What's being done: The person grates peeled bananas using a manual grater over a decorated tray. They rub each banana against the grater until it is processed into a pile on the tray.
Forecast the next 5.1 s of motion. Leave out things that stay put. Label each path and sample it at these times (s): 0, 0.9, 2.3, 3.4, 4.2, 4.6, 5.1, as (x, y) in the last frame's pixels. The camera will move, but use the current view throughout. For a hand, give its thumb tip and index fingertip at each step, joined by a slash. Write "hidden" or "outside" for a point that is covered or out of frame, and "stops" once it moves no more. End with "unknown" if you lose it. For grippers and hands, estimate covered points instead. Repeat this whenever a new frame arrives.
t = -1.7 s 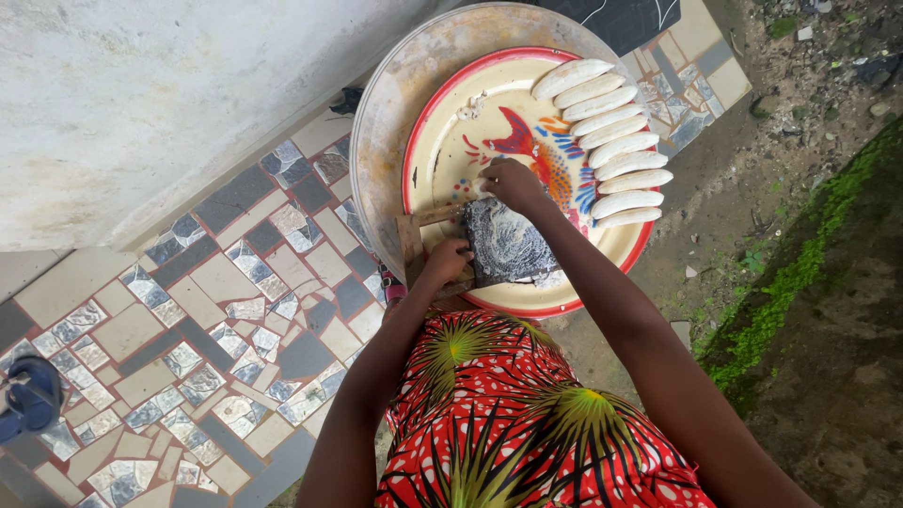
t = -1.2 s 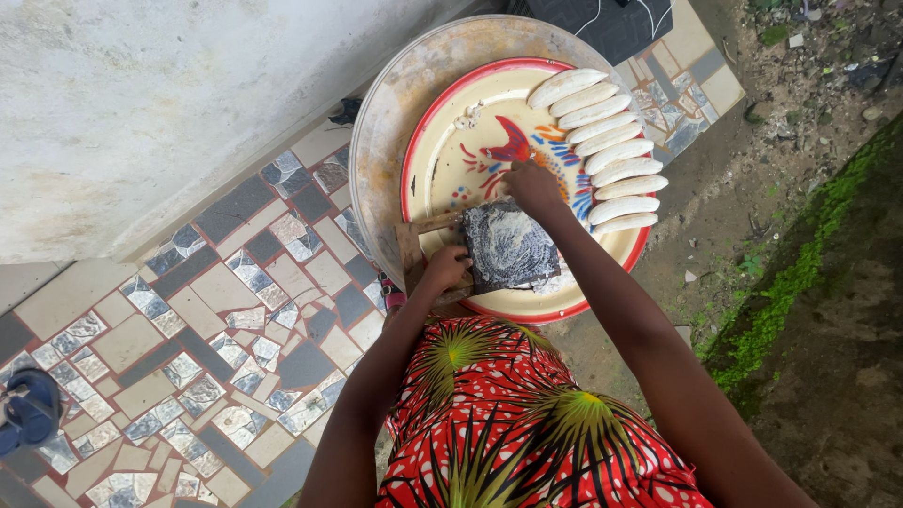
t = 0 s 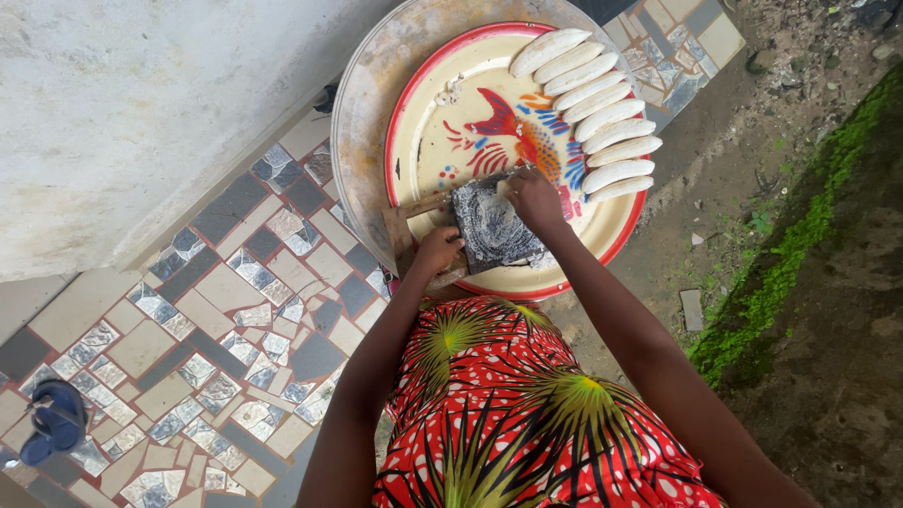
small peeled banana piece: (504, 188) hidden (493, 201) (485, 215) (484, 198) (490, 194) (501, 202)
right hand: (507, 195)/(511, 188) (500, 200)/(493, 190) (497, 209)/(498, 199) (490, 226)/(495, 210) (487, 211)/(491, 193) (492, 202)/(494, 189) (508, 205)/(503, 199)

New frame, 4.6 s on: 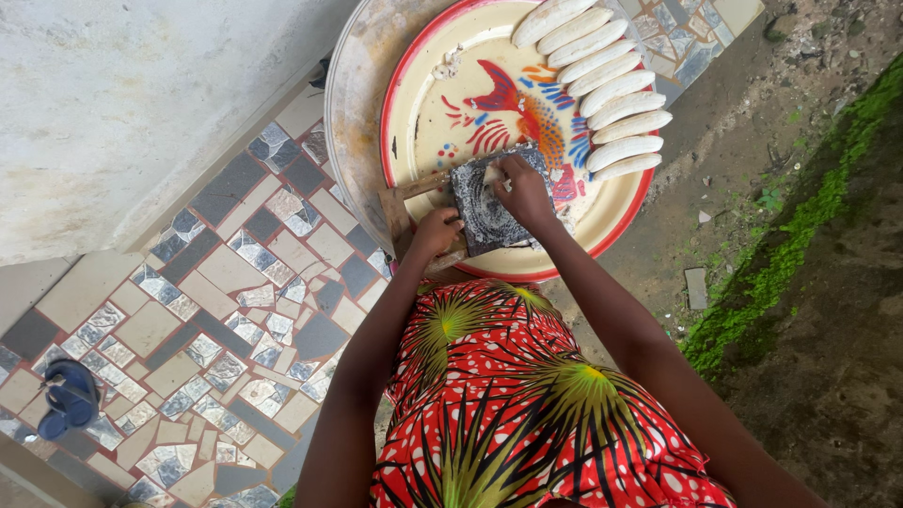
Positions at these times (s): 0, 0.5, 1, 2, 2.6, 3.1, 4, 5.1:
small peeled banana piece: (492, 175) (504, 183) (499, 166) (521, 173) (510, 181) (500, 187) (486, 198) (523, 184)
right hand: (495, 183)/(496, 169) (511, 186)/(506, 180) (501, 169)/(499, 160) (525, 176)/(526, 168) (506, 172)/(511, 168) (499, 193)/(504, 181) (489, 207)/(490, 191) (526, 180)/(531, 177)

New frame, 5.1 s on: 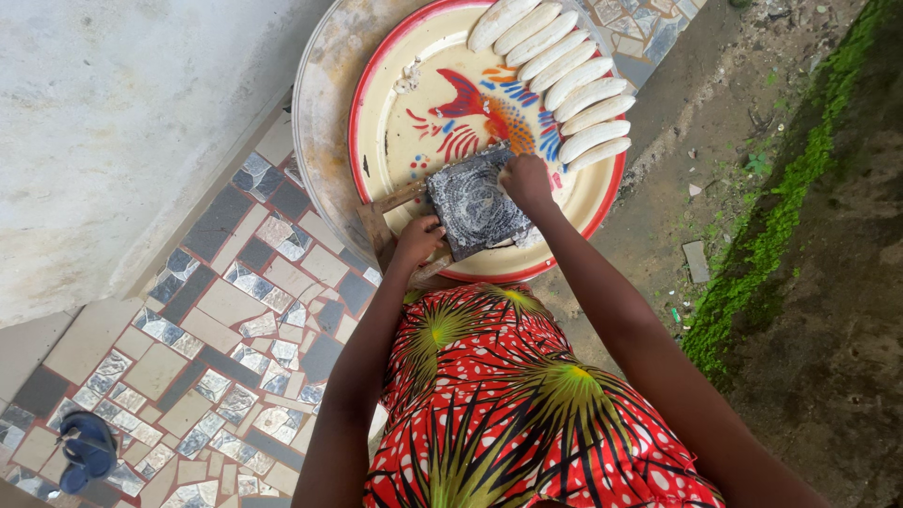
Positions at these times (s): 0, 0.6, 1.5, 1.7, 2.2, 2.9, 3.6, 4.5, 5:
wood-framed metal grater: (457, 210) (455, 209) (455, 209) (454, 211) (449, 208) (455, 201) (457, 181) stops
small peeled banana piece: (502, 181) (484, 184) (498, 207) (499, 189) (502, 198) (518, 167) (529, 174) (532, 176) (536, 172)
left hand: (444, 230)/(444, 222) (443, 228)/(441, 220) (442, 227)/(442, 221) (440, 228)/(440, 224) (435, 227)/(436, 229) (443, 219)/(440, 209) (437, 210)/(437, 190) (434, 216)/(435, 206) (431, 214)/(431, 206)
right hand: (504, 176)/(509, 173) (482, 184)/(489, 184) (500, 212)/(503, 206) (500, 187)/(502, 182) (504, 202)/(507, 196) (517, 164)/(525, 156) (531, 176)/(539, 167) (537, 176)/(542, 171) (549, 171)/(542, 172)

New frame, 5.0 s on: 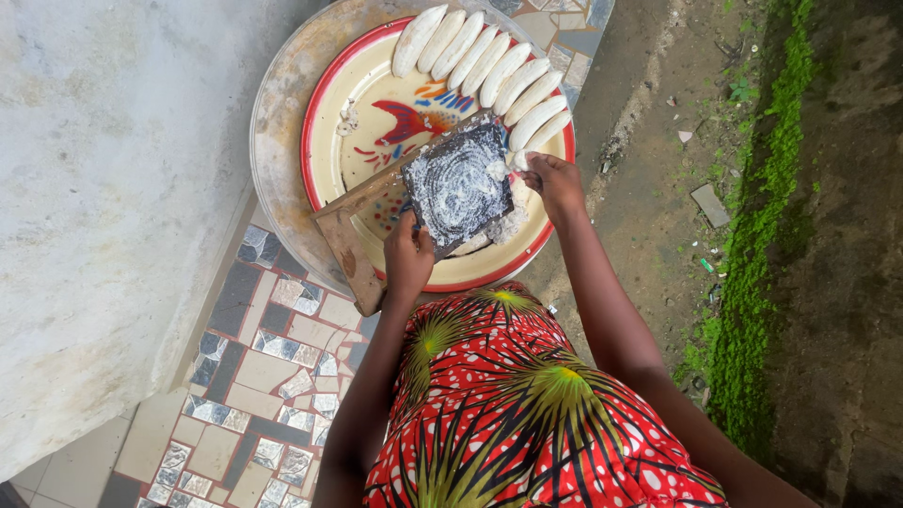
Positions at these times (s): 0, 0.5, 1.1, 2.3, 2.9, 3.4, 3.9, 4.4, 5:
small peeled banana piece: (519, 161) (517, 159) hidden (520, 150) (523, 159) (517, 154) (515, 167) (505, 187) (516, 183)
right hand: (531, 156)/(526, 159) (527, 153)/(522, 158) (521, 159)/(516, 156) (528, 151)/(526, 142) (530, 159)/(533, 152) (520, 154)/(529, 142) (518, 166)/(526, 152) (506, 188)/(512, 177) (517, 188)/(525, 177)

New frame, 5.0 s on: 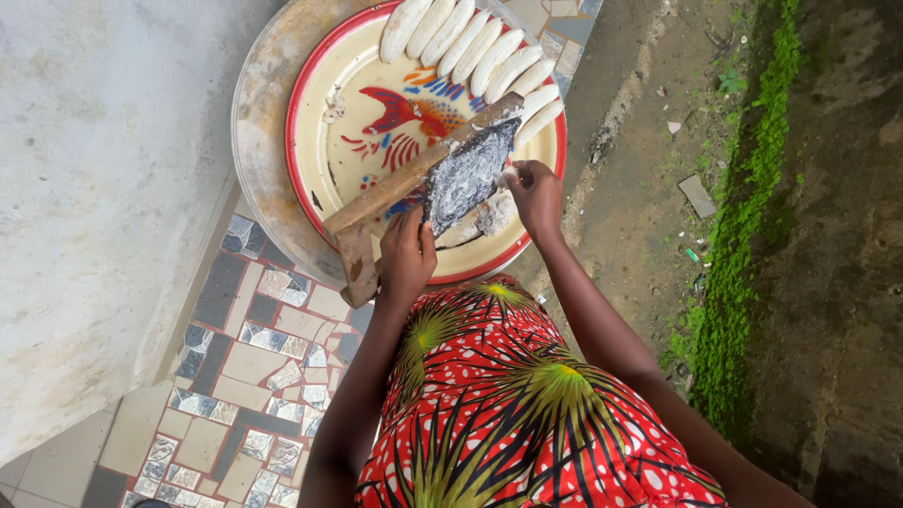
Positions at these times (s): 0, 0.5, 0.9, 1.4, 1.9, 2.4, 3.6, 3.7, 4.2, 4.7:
wood-framed metal grater: (446, 186) (451, 186) (447, 188) (439, 190) (436, 189) (436, 192) (428, 211) stops
small peeled banana piece: (509, 174) (524, 186) (510, 198) (515, 195) (513, 191) (515, 191) (469, 188) (463, 190) (452, 206) (453, 194)
left hand: (426, 223)/(424, 206) (429, 227)/(426, 206) (428, 228)/(425, 207) (421, 227)/(420, 205) (419, 227)/(416, 206) (419, 228)/(416, 207) (419, 233)/(422, 223) stops
right hand: (511, 179)/(519, 168) (533, 181)/(532, 177) (511, 199)/(517, 191) (513, 198)/(520, 189) (523, 188)/(520, 191) (514, 193)/(521, 186) (474, 182)/(472, 176) (465, 190)/(466, 182) (459, 210)/(459, 201) (463, 196)/(457, 189)

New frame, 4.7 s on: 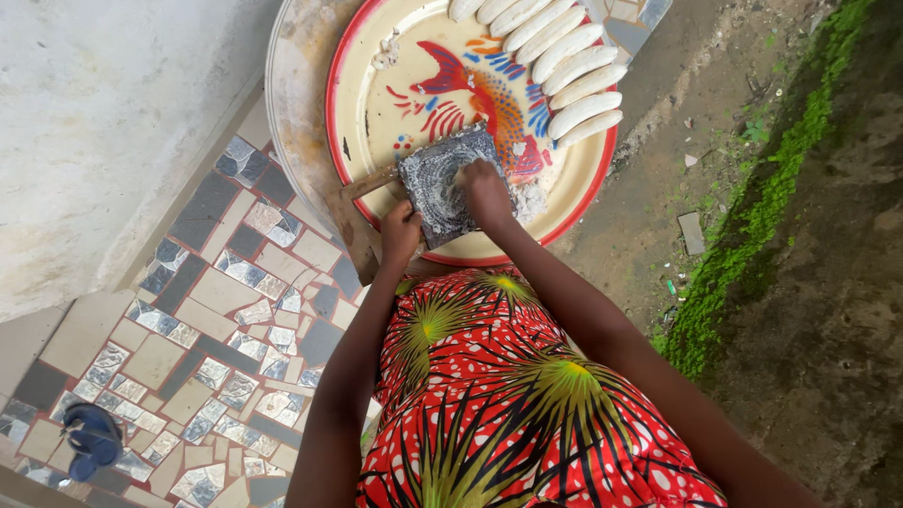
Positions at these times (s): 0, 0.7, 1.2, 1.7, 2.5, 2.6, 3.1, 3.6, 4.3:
right hand: (470, 183)/(465, 175) (468, 187)/(464, 183) (474, 180)/(467, 175) (465, 198)/(458, 191) (469, 173)/(464, 167) (464, 189)/(453, 184) (455, 210)/(451, 204) (464, 176)/(456, 171) (463, 183)/(453, 177)

